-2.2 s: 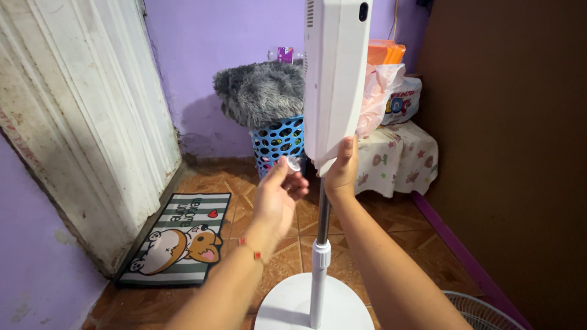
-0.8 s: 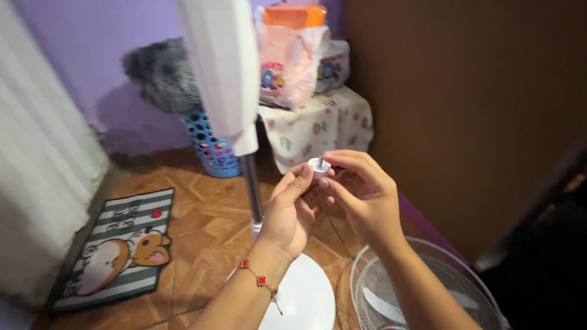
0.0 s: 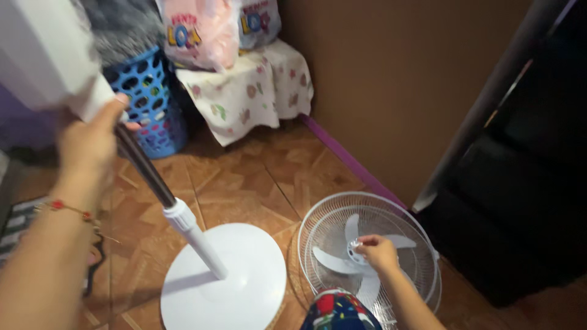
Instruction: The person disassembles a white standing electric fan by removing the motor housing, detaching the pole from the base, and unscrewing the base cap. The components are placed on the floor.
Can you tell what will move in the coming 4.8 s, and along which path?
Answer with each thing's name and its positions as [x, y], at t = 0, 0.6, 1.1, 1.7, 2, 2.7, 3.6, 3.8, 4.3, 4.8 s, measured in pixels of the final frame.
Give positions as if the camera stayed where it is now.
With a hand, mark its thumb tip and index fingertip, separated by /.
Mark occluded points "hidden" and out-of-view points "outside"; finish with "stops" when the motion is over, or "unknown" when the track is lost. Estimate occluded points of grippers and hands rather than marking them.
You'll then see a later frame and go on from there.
white fan motor housing with control panel: [44, 46] [102, 82] [58, 66] [33, 16] outside outside outside outside outside outside
small white screw knob: [358, 246] [373, 279] hidden hidden hidden hidden hidden hidden hidden hidden
fan stand pole with round white base: [202, 248] [202, 248] [202, 248] [202, 248] [202, 248] [203, 237] [201, 229] [200, 225] [204, 246] [219, 235]
left hand: [120, 99]/[112, 98] [117, 91]/[114, 97] [131, 102]/[127, 103] [138, 98]/[130, 96] [136, 107]/[125, 96] [164, 117]/[144, 114] [155, 118]/[140, 116] [150, 122]/[141, 118] [151, 133]/[150, 130] outside
right hand: [358, 250]/[360, 242] [374, 285]/[378, 279] [365, 252]/[371, 239] [218, 150]/[225, 141] [59, 109]/[115, 25] [47, 102]/[71, 33] [71, 101]/[89, 41] [79, 99]/[100, 44] outside outside

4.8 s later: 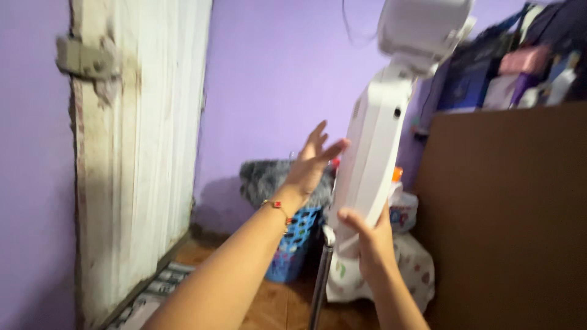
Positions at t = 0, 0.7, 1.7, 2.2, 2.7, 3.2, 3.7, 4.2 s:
white fan motor housing with control panel: [378, 128] [437, 207] outside outside outside outside outside outside
left hand: [341, 146]/[321, 124] [446, 230]/[438, 201] outside outside outside outside outside outside
right hand: [343, 212]/[363, 184] [396, 299]/[493, 284] outside outside outside outside outside outside

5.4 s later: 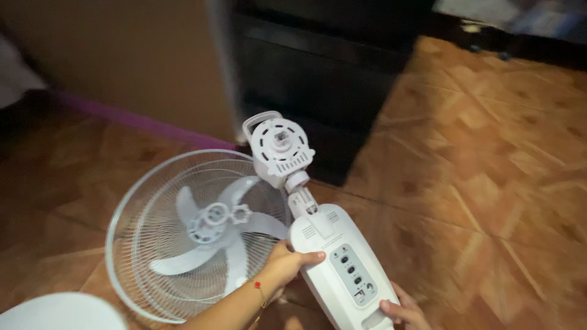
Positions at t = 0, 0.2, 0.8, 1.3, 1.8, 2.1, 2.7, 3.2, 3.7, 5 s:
white fan motor housing with control panel: [326, 243] [341, 257] [381, 284] [384, 279] [382, 276] [383, 276] [382, 276] [389, 272] [386, 279] outside
left hand: [321, 256]/[315, 247] [342, 275]/[334, 267] [370, 300]/[362, 294] [371, 293]/[366, 285] [369, 290]/[363, 284] [369, 290]/[363, 283] [369, 288]/[364, 283] [375, 287]/[370, 281] [379, 289]/[365, 284] outside
right hand: [385, 305]/[375, 284] [396, 324]/[387, 297] outside outside/[417, 324] outside/[420, 319] outside/[419, 318] outside/[419, 321] outside/[422, 319] [421, 315]/[416, 310] outside/[20, 309]

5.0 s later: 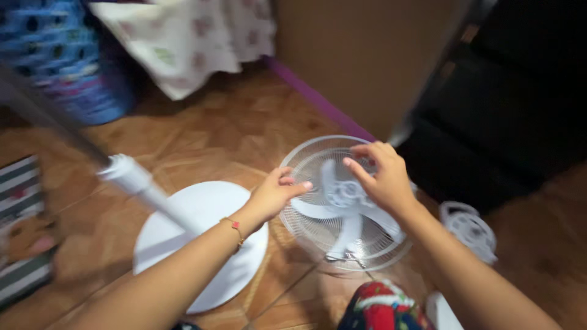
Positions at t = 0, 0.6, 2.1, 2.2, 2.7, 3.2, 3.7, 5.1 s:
fan stand pole with round white base: [170, 211] [187, 170] [176, 164] [176, 163] [173, 173] [178, 180] [216, 182] [182, 187]
left hand: [307, 187]/[288, 170] [201, 174]/[188, 168] [193, 125]/[191, 119] [199, 122]/[190, 118] [186, 124]/[186, 119] [190, 132]/[189, 128] [191, 170]/[176, 149] [207, 304]/[229, 261]
right hand: [347, 165]/[353, 154] [172, 128]/[179, 102] [128, 81]/[139, 91] [129, 79]/[140, 89] [128, 82]/[139, 94] [123, 90]/[136, 103] [230, 185]/[223, 166] [181, 156]/[200, 164]

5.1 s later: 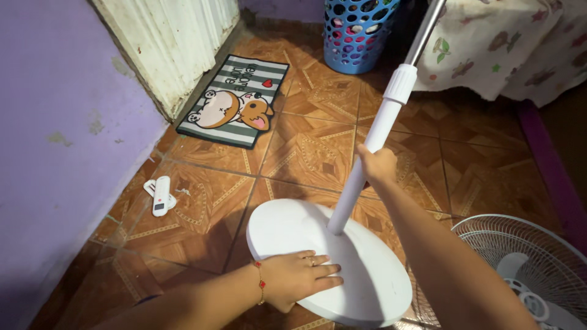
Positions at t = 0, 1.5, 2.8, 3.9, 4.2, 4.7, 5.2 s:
fan stand pole with round white base: [356, 183] [376, 189] [356, 191] stops
left hand: [293, 297]/[340, 280] [375, 183]/[389, 187] [358, 185]/[351, 163] [346, 214]/[352, 225] [347, 213]/[358, 218] [361, 223]/[343, 220] [346, 211]/[346, 223]
right hand: [358, 147]/[363, 163] [404, 166]/[399, 190] [406, 160]/[407, 175] [406, 160]/[407, 173] [409, 162]/[410, 175] [403, 164]/[416, 186] [404, 164]/[415, 185]

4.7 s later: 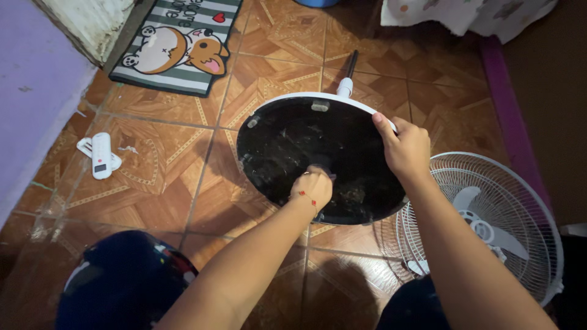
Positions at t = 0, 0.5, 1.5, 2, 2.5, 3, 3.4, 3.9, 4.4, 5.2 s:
left hand: [331, 178]/[312, 175] [315, 166]/[315, 179] [314, 184]/[313, 180] [326, 170]/[321, 183] [323, 167]/[314, 168] [306, 170]/[303, 168] [322, 179]/[305, 180] [315, 172]/[338, 179] [329, 179]/[320, 171] [323, 181]/[309, 177]

